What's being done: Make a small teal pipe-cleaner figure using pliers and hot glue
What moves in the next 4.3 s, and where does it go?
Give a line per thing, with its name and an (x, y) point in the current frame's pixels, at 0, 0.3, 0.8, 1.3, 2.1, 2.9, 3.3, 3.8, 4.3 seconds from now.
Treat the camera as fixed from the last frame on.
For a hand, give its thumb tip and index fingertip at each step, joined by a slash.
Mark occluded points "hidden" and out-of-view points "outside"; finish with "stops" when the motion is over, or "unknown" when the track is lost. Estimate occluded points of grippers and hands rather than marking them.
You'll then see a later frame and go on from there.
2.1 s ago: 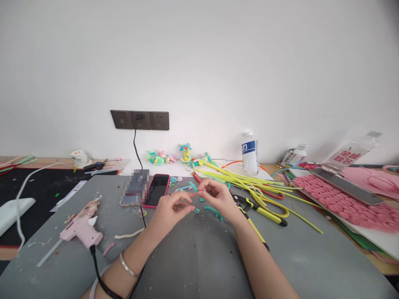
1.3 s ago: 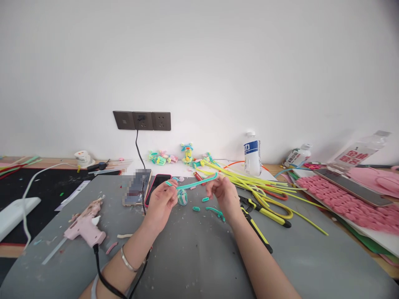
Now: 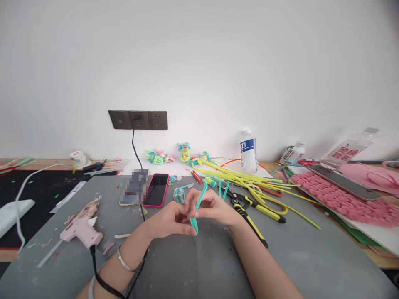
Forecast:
teal pipe cleaner: (199, 203) (198, 202) (197, 197) (195, 195) (197, 194) (193, 200) (191, 194) (185, 192) (186, 189)
left hand: (200, 233)/(186, 232) (199, 226)/(190, 227) (192, 212)/(195, 220) (193, 207)/(187, 212) (186, 194)/(177, 202) (182, 189)/(180, 196) (182, 189)/(183, 191) (180, 191)/(183, 191) (180, 187)/(181, 188)
right hand: (193, 216)/(193, 217) (192, 212)/(192, 213) (191, 205)/(191, 203) (191, 201)/(190, 199) (187, 194)/(188, 196) (184, 198)/(182, 200) (187, 194)/(187, 198) (186, 191)/(187, 193) (187, 190)/(193, 196)

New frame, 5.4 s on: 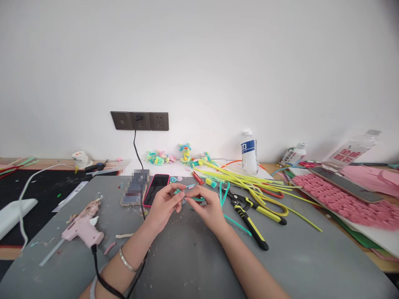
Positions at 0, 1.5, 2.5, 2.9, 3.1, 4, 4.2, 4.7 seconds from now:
teal pipe cleaner: (188, 197) (188, 195) (191, 198) (189, 195) (191, 194) (192, 189) (192, 190) (193, 193)
left hand: (186, 192)/(186, 189) (181, 190)/(179, 191) (196, 216)/(182, 209) (195, 212)/(181, 207) (195, 207)/(184, 204) (189, 201)/(187, 206) (191, 200)/(187, 203) (189, 201)/(190, 206)
right hand: (186, 196)/(186, 200) (190, 199)/(190, 203) (189, 202)/(191, 204) (187, 198)/(190, 200) (187, 196)/(192, 198) (188, 189)/(194, 194) (188, 189)/(194, 194) (190, 195)/(191, 198)

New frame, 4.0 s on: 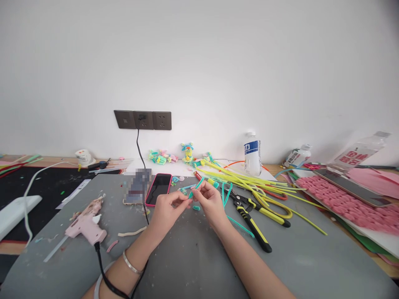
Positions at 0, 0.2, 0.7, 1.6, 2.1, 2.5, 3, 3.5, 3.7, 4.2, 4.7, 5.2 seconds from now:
teal pipe cleaner: (195, 189) (195, 190) (196, 193) (192, 203) (191, 198) (192, 197) (193, 203) (195, 206) (195, 206) (194, 212) (197, 209) (193, 200)
left hand: (192, 200)/(189, 205) (194, 200)/(190, 203) (192, 201)/(192, 206) (187, 194)/(189, 198) (189, 195)/(188, 203) (190, 196)/(189, 202) (191, 198)/(189, 206) (192, 204)/(190, 210) (193, 204)/(191, 210) (200, 221)/(195, 222) (202, 218)/(198, 219) (197, 202)/(199, 210)
right hand: (191, 188)/(196, 194) (191, 189)/(197, 194) (193, 195)/(194, 198) (191, 199)/(187, 200) (191, 201)/(190, 204) (193, 200)/(192, 203) (194, 204)/(197, 206) (196, 207)/(199, 210) (197, 207)/(199, 209) (197, 217)/(198, 212) (195, 208)/(197, 206) (194, 196)/(194, 196)

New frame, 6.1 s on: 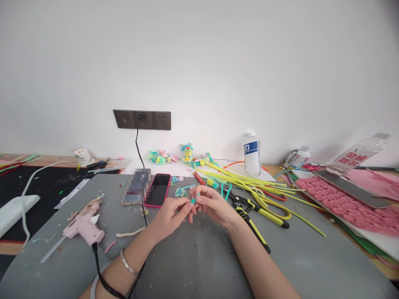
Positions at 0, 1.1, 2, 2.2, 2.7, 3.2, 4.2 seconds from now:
teal pipe cleaner: (242, 229) (242, 229) (242, 229) (242, 229) (242, 229) (242, 229) (215, 214)
left hand: (194, 203)/(194, 217) (188, 198)/(189, 212) (189, 200)/(190, 203) (186, 198)/(187, 204) (188, 200)/(189, 195) (186, 196)/(187, 195) (190, 199)/(191, 198)
right hand: (195, 198)/(197, 199) (190, 194)/(188, 192) (191, 193)/(189, 197) (189, 193)/(189, 196) (191, 192)/(192, 196) (209, 183)/(208, 189) (195, 190)/(197, 191)

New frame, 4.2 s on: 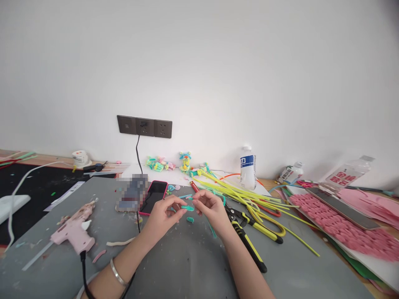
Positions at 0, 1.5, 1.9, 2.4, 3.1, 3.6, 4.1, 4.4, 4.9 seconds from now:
teal pipe cleaner: (188, 208) (184, 204) (185, 208) (187, 214) (189, 223) (191, 220) hidden hidden hidden
teal pipe cleaner: (211, 226) (203, 212) (204, 212) (203, 213) (199, 217) (196, 214) (199, 210) (196, 206) (199, 202)
left hand: (186, 209)/(187, 208) (182, 202)/(180, 204) (183, 204)/(181, 206) (184, 208)/(183, 210) (189, 215)/(188, 217) (190, 213)/(187, 215) (188, 206)/(186, 208) (183, 199)/(178, 207) (190, 213)/(180, 220)
right hand: (192, 200)/(194, 201) (190, 204)/(190, 209) (191, 210)/(192, 212) (191, 216)/(192, 219) (193, 224)/(193, 229) (196, 213)/(196, 217) (188, 207)/(191, 211) (199, 200)/(198, 199) (194, 204)/(192, 205)

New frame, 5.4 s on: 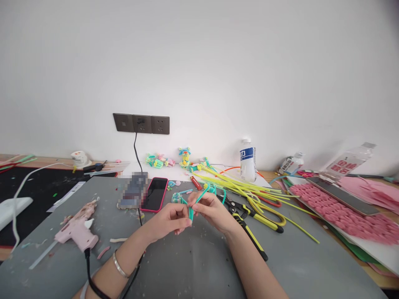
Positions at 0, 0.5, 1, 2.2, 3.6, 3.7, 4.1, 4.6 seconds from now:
teal pipe cleaner: (199, 199) (195, 198) (200, 200) (196, 206) (200, 210) (199, 209) (198, 206) (196, 209)
left hand: (195, 220)/(184, 225) (193, 219)/(184, 225) (192, 215)/(184, 222) (185, 200)/(186, 203) (190, 207)/(188, 214) (191, 208)/(187, 214) (190, 209)/(187, 216) (190, 216)/(187, 221)
right hand: (192, 206)/(191, 206) (190, 208)/(189, 205) (190, 209)/(192, 208) (185, 207)/(187, 207) (190, 216)/(194, 215) (189, 215)/(194, 215) (189, 214)/(192, 213) (190, 220)/(190, 209)

